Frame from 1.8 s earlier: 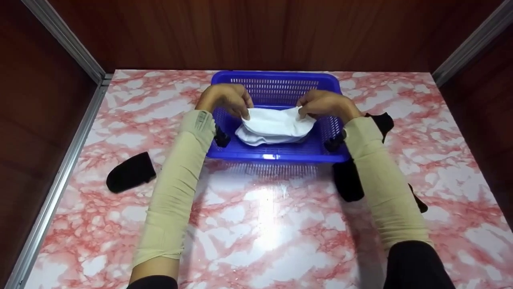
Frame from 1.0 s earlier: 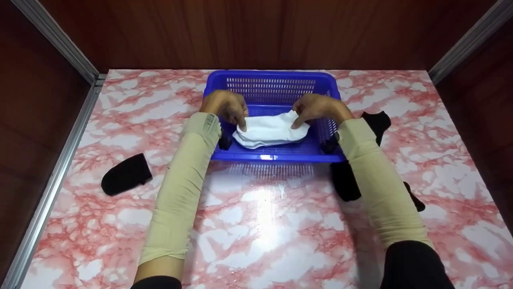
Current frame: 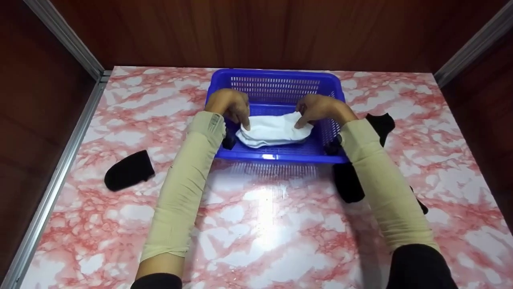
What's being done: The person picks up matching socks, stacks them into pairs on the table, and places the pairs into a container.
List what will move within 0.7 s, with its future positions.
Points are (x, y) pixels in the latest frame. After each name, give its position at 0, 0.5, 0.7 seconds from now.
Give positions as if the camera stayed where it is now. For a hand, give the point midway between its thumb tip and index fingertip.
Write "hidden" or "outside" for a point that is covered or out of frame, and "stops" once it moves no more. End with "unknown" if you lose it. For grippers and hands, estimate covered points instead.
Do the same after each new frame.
left hand: (250, 121) (255, 114) (255, 102)
right hand: (299, 118) (308, 105) (318, 96)

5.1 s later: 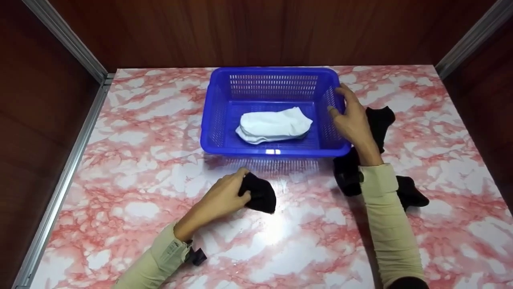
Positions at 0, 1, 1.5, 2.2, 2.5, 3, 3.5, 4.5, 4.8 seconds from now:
black ankle sock: (259, 193) (262, 196) (262, 197) (273, 195) (279, 195) (278, 194) (278, 193) (277, 186) (277, 180)
left hand: (255, 181) (259, 186) (256, 178) (255, 178) (261, 182) (262, 181) (263, 198) (257, 188) (260, 183)
right hand: (338, 96) (275, 186) (271, 188) (299, 188) (306, 190) (307, 181) (305, 199) (304, 185) (303, 174)

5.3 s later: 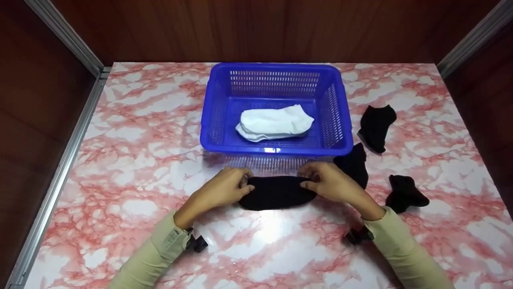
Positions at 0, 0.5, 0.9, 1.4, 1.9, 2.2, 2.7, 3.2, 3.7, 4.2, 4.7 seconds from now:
black ankle sock: (353, 165) (353, 165) (353, 165) (353, 165) (353, 165) (353, 165) (353, 165) (350, 173) (349, 173) (349, 175) (342, 181)
left hand: (258, 180) (265, 184) (262, 189) (263, 181) (259, 151) (245, 125) (223, 100) (222, 94) (219, 96) stops
right hand: (304, 177) (305, 180) (307, 186) (308, 182) (342, 172) (357, 160) (361, 147) (359, 149) (356, 155) (355, 157) (350, 165)

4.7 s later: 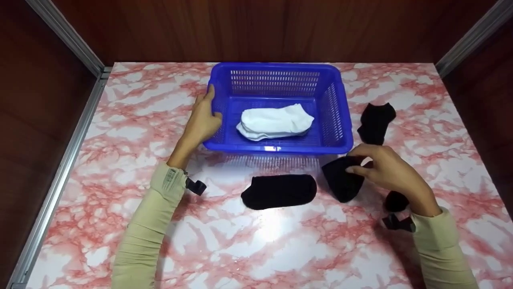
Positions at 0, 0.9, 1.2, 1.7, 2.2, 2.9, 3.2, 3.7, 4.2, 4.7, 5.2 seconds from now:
black ankle sock: (279, 191) (279, 191) (279, 191) (279, 191) (279, 191) (279, 191) (279, 191) (279, 191) (285, 187) (287, 184) (285, 177)
black ankle sock: (343, 177) (296, 201) (286, 211) (287, 210) (288, 208) (284, 197) (290, 201) (288, 199) (286, 195) (284, 190) (284, 185)
left hand: (218, 96) (219, 96) (218, 94) (224, 100) (284, 185) (276, 181) (273, 181) (273, 187) (272, 190) (271, 179) (270, 169)
right hand: (350, 163) (302, 187) (288, 194) (300, 187) (302, 200) (319, 188) (316, 186) (315, 187) (307, 203) (305, 186) (317, 170)

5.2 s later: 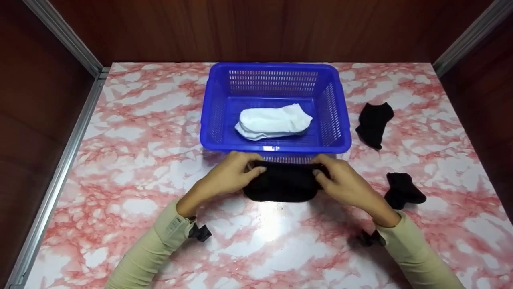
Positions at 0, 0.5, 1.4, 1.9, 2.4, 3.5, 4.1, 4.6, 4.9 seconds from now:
black ankle sock: (283, 177) (283, 181) (283, 184) (283, 186) (283, 186) (286, 166) (288, 144) (287, 133) (286, 127)
black ankle sock: (283, 185) (283, 187) (282, 190) (282, 194) (282, 194) (285, 176) (286, 156) (285, 146) (283, 141)
left hand: (269, 168) (260, 173) (260, 178) (264, 173) (263, 181) (265, 161) (264, 142) (262, 132) (260, 125)
right hand: (316, 170) (313, 178) (313, 182) (313, 181) (317, 183) (321, 166) (327, 147) (326, 138) (324, 131)

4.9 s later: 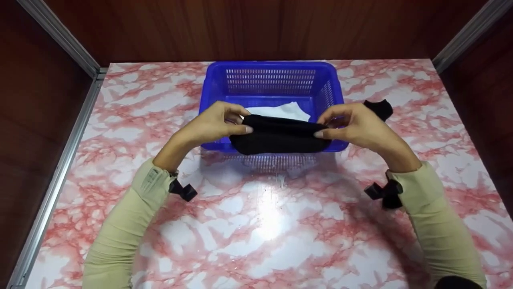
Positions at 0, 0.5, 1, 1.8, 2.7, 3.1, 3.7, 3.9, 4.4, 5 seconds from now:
black ankle sock: (281, 126) (276, 119) (273, 115) (272, 100) (272, 109) (271, 112) stops
black ankle sock: (280, 140) (275, 131) (273, 123) (273, 107) (272, 114) stops
left hand: (257, 124) (253, 121) (246, 111) (247, 95) (247, 103) (248, 107) (249, 113) (249, 114) (248, 109) (250, 95)
right hand: (321, 130) (313, 119) (307, 105) (304, 95) (301, 106) (299, 108) (299, 112) (299, 113) (297, 109) (303, 96)

